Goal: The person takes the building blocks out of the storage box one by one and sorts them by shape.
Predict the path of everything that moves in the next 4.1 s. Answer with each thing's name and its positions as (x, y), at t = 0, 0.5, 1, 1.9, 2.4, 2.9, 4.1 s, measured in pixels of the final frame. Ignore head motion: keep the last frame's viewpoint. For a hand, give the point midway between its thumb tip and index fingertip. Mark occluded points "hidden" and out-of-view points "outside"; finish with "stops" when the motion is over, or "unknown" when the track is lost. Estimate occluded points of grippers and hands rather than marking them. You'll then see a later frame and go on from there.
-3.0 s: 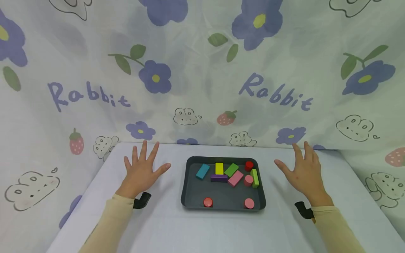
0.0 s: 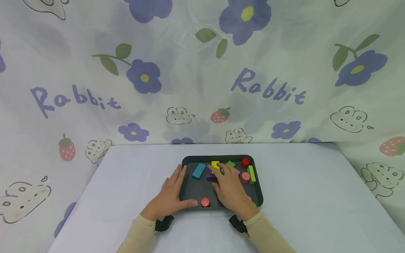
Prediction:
purple rectangular block: (213, 177) (215, 176) (215, 177) (217, 183) (220, 179) (224, 174) (239, 162)
right hand: (203, 177) (204, 182) (204, 183) (212, 182) (214, 179) (217, 175) (233, 163)

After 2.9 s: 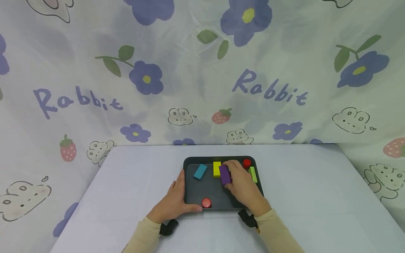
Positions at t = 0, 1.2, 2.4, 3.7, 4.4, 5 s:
purple rectangular block: (225, 175) (241, 162) (260, 163) (266, 167) stops
right hand: (218, 176) (234, 164) (256, 164) (261, 169) stops

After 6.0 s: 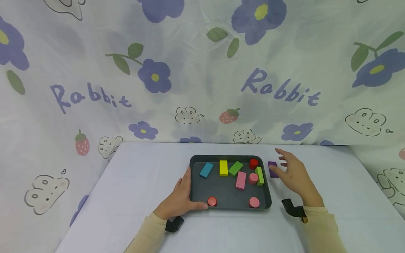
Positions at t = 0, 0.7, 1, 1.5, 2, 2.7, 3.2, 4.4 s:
right hand: (268, 159) (256, 162) (249, 167) (236, 174) (232, 177) (230, 180) stops

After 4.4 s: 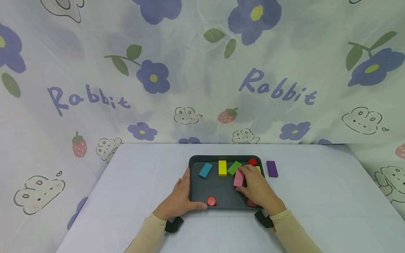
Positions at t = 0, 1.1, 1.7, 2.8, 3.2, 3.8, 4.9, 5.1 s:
pink rectangular block: (239, 178) (244, 175) (253, 170) (268, 167) (272, 167) hidden (281, 167) (281, 167)
right hand: (232, 180) (237, 177) (246, 172) (262, 168) (264, 168) unknown

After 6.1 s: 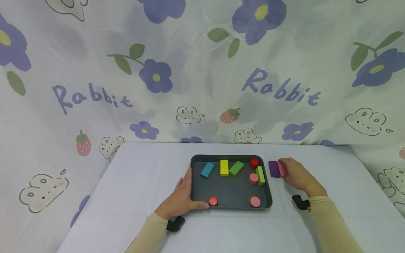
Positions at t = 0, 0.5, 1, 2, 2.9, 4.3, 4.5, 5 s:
right hand: (276, 171) (276, 170) (275, 168) (256, 157) (239, 154) (231, 160) (231, 162) (229, 169)

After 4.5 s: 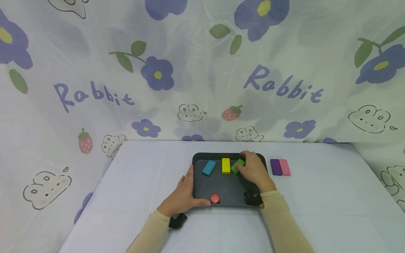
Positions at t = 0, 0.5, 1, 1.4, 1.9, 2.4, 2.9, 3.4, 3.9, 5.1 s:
green rectangular block: (238, 166) (237, 165) (238, 166) (238, 166) (237, 165) (236, 163) (234, 161) (233, 160) (237, 160) (258, 161)
right hand: (233, 160) (231, 167) (231, 168) (231, 168) (231, 166) (231, 164) (229, 161) (228, 161) (231, 160) (253, 162)

